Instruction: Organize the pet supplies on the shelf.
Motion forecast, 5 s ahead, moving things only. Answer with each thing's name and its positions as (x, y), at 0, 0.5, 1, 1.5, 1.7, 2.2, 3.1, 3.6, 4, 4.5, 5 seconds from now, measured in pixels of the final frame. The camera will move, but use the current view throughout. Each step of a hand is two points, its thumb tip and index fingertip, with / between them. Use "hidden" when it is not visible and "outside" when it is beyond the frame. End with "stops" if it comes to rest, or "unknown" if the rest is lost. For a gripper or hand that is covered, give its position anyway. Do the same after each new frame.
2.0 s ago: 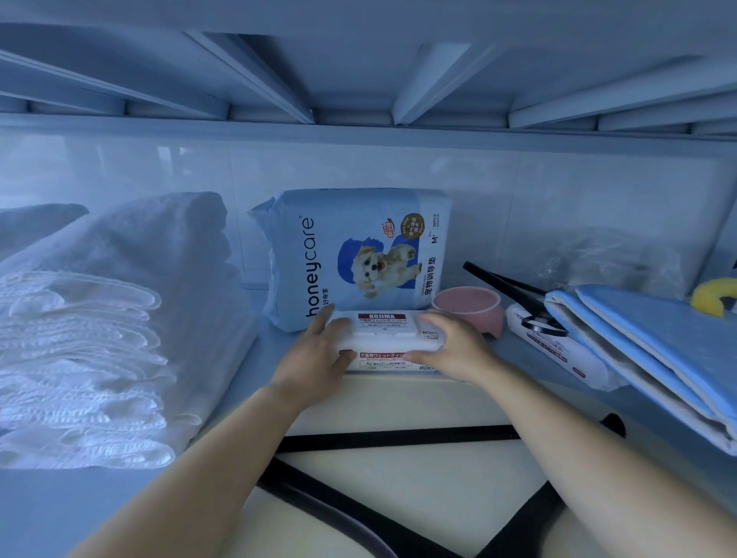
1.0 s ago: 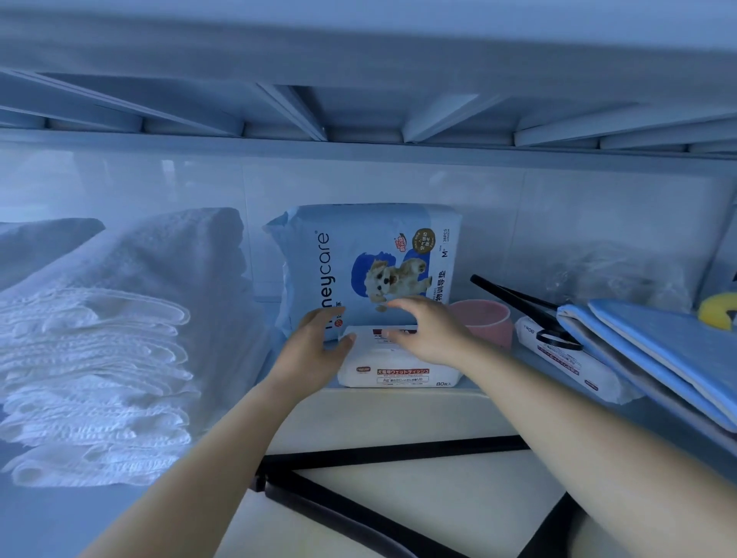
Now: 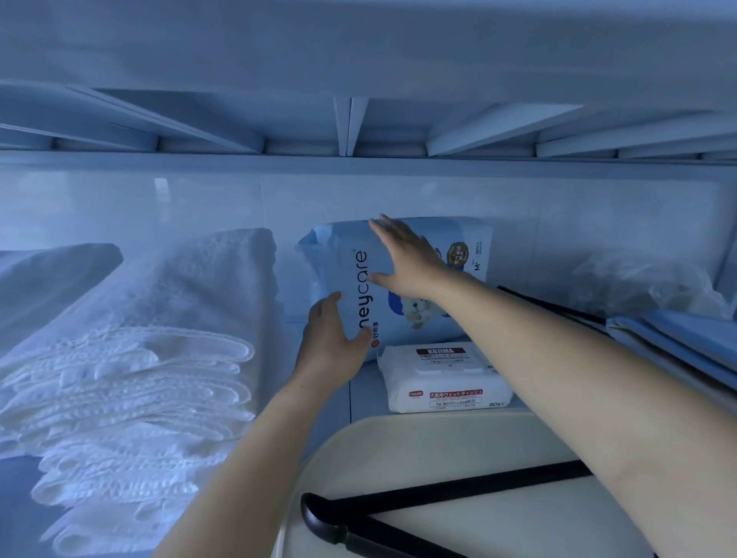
blue honeycare pet pad bag: (397, 288) (401, 285) (399, 285) (405, 284) (413, 283) (416, 284) (425, 250) (425, 250) (416, 255) (412, 263) (408, 265)
left hand: (369, 323)/(336, 286) (362, 335)/(350, 298) (367, 338)/(346, 297) (372, 342)/(342, 304) (373, 345)/(330, 315) (384, 343)/(363, 341) (356, 269)/(332, 222) (405, 261)/(338, 210) (399, 279)/(330, 225) (376, 298)/(333, 241) (356, 349)/(365, 338)
right hand: (366, 275)/(374, 217) (362, 275)/(362, 226) (328, 259)/(323, 228) (339, 257)/(344, 256) (348, 250)/(353, 250) (377, 243)/(375, 227) (458, 272)/(468, 221) (445, 274)/(462, 226) (432, 288)/(456, 235) (439, 302)/(460, 252) (434, 307)/(431, 314)

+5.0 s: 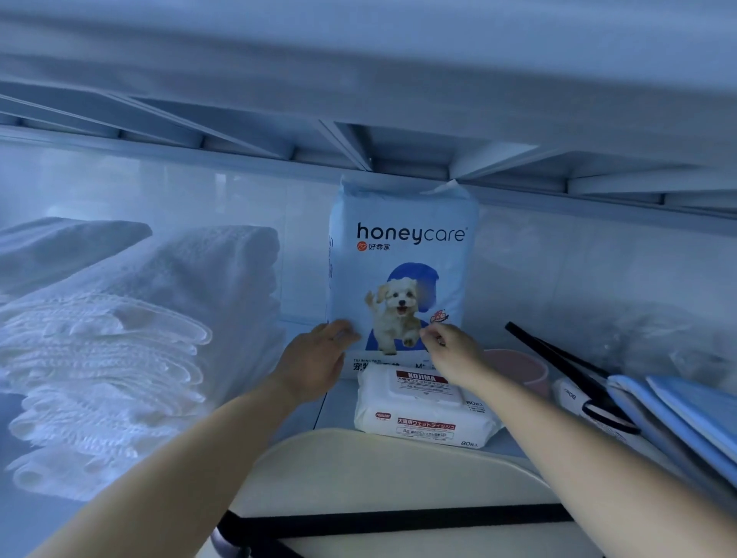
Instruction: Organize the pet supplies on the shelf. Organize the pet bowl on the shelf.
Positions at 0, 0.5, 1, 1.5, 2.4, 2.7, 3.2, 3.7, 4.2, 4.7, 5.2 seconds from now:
folded blue mat with yellow handle: (685, 426) (685, 426) (685, 426) (685, 426) outside outside outside hidden hidden hidden hidden
left hand: (335, 357)/(349, 348) (330, 356)/(349, 324) (436, 397)/(434, 376) (432, 394)/(441, 371) outside outside outside outside unknown
right hand: (422, 329)/(421, 336) (429, 351)/(425, 348) (463, 378)/(456, 376) (480, 351)/(486, 328) outside outside outside unknown

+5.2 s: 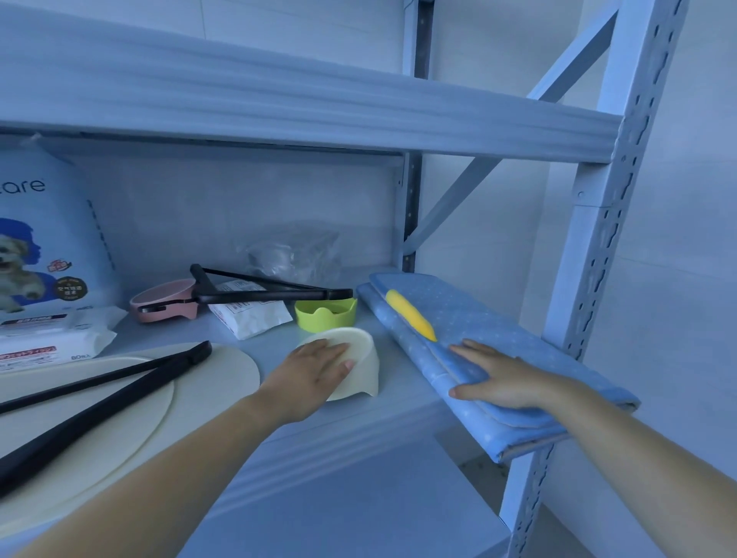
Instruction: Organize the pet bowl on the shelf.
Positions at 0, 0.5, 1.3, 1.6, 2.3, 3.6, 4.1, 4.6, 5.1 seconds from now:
cream cat-ear pet bowl: (343, 362) (337, 365) (333, 335) (323, 343) (332, 370) (378, 388) stops
black clothes hanger: (253, 290) (253, 290) (253, 290) (253, 290) (253, 290) (263, 292) (246, 293) (150, 377) (61, 435)
left hand: (347, 362)/(346, 341) (327, 390)/(321, 348) (324, 335)/(314, 322) (299, 324)/(295, 330) (287, 349)/(276, 334) (160, 307)/(163, 282) (76, 304)/(86, 277) (47, 297)/(55, 287) (29, 390)/(45, 370)
right hand: (450, 389)/(449, 343) (345, 400)/(334, 341) (355, 345)/(355, 304) (345, 363)/(345, 326) (319, 365)/(323, 356) (303, 294)/(301, 290) (297, 292)/(292, 285) (219, 331)/(207, 326) (157, 367)/(142, 361)

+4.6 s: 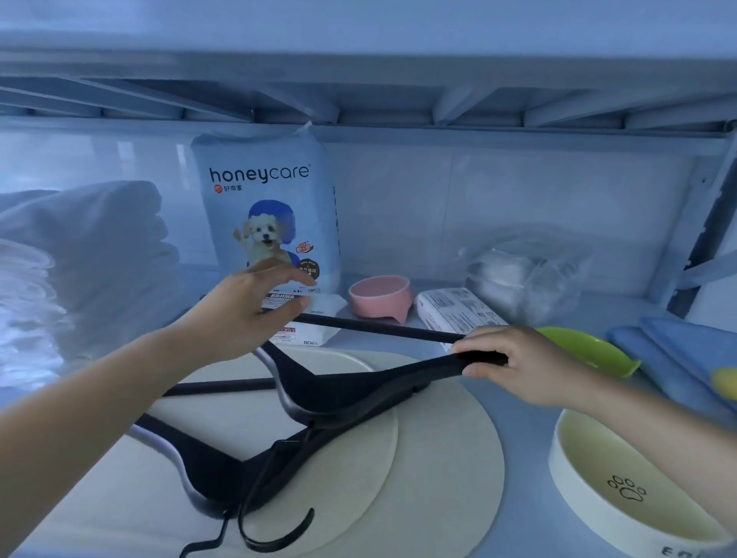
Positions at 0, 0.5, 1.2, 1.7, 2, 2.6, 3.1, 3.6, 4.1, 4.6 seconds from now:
black clothes hanger: (357, 374) (278, 405) (266, 410) (259, 392) (267, 395) (343, 372) stops
pink pet bowl: (380, 298) (380, 298) (379, 296) (375, 296) (370, 280) (372, 286) (395, 294) (386, 292) (374, 300) (367, 289)
white wet wipes pack: (463, 316) (463, 316) (463, 316) (463, 316) (463, 316) (463, 316) (463, 316) (466, 332) (460, 328) (431, 311)
left hand: (313, 295)/(318, 283) (279, 378)/(291, 358) (286, 379)/(297, 364) (272, 364)/(273, 355) (274, 370)/(284, 355) (344, 308)/(349, 299) (376, 303)/(377, 301) (364, 292)/(366, 294) (354, 293)/(359, 298) (401, 310)/(410, 303)
right hand: (461, 368)/(445, 355) (384, 387)/(369, 374) (407, 300)/(404, 289) (390, 319)/(385, 288) (378, 291)/(377, 274) (375, 269)/(389, 275) (402, 278)/(411, 260) (432, 328)/(443, 295) (448, 345)/(449, 298) (442, 300)/(431, 299)

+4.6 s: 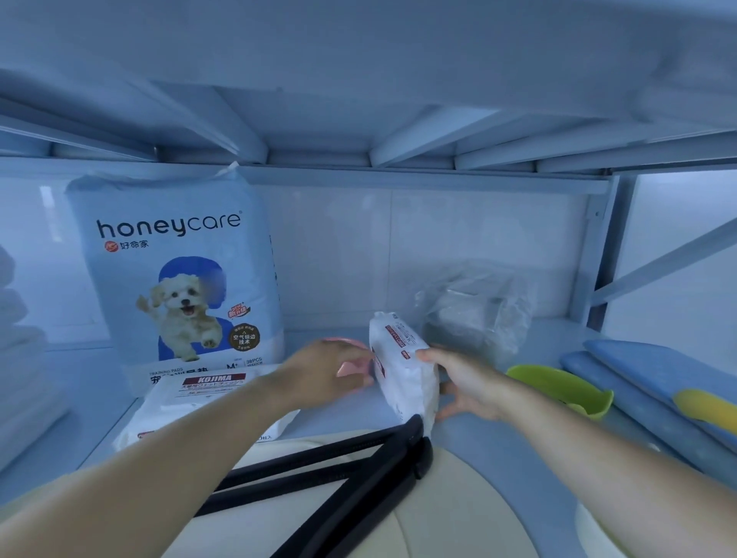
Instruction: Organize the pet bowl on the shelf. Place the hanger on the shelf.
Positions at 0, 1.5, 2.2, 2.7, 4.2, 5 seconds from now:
white wet wipes pack: (403, 370) (414, 369) (425, 374) stops
clear plastic bag with contents: (474, 313) (474, 313) (472, 316) (478, 320) (502, 327) (502, 327)
left hand: (373, 377)/(380, 365) (406, 387)/(418, 380) (402, 354)/(412, 352) (427, 390)/(429, 364) outside unknown
right hand: (418, 358)/(404, 358) (452, 368)/(435, 355) (466, 322)/(461, 303) (493, 316)/(478, 309) outside unknown

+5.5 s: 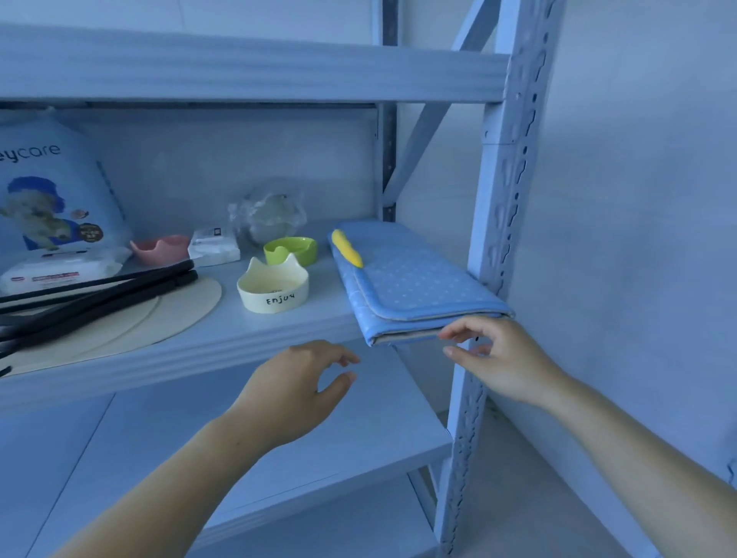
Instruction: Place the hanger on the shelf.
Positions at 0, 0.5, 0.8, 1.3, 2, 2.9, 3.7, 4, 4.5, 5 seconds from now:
folded blue mat with yellow handle: (409, 280) (388, 282) (383, 287) (378, 288) (404, 264) stops
black clothes hanger: (92, 292) (92, 292) (92, 292) (92, 292) (92, 292) (92, 292) (71, 315) (64, 321) (69, 325) (98, 281)
black clothes hanger: (96, 308) (96, 308) (96, 308) (96, 308) (96, 308) (96, 308) (74, 328) (67, 332) (73, 337) (101, 295)
left hand: (354, 366)/(363, 353) (396, 346)/(394, 299) (386, 352)/(398, 311) (394, 345)/(403, 307) (338, 331)/(337, 296) (10, 306)/(20, 286) outside/(22, 307) outside/(9, 322) outside/(14, 333) (22, 305)/(40, 288)
right hand: (447, 348)/(439, 342) (452, 332)/(450, 289) (453, 341)/(449, 312) (456, 329)/(449, 298) (361, 306)/(354, 287) (98, 314)/(101, 296) (87, 319)/(85, 306) (87, 319)/(104, 309) (96, 322)/(96, 315) (132, 277)/(123, 271)

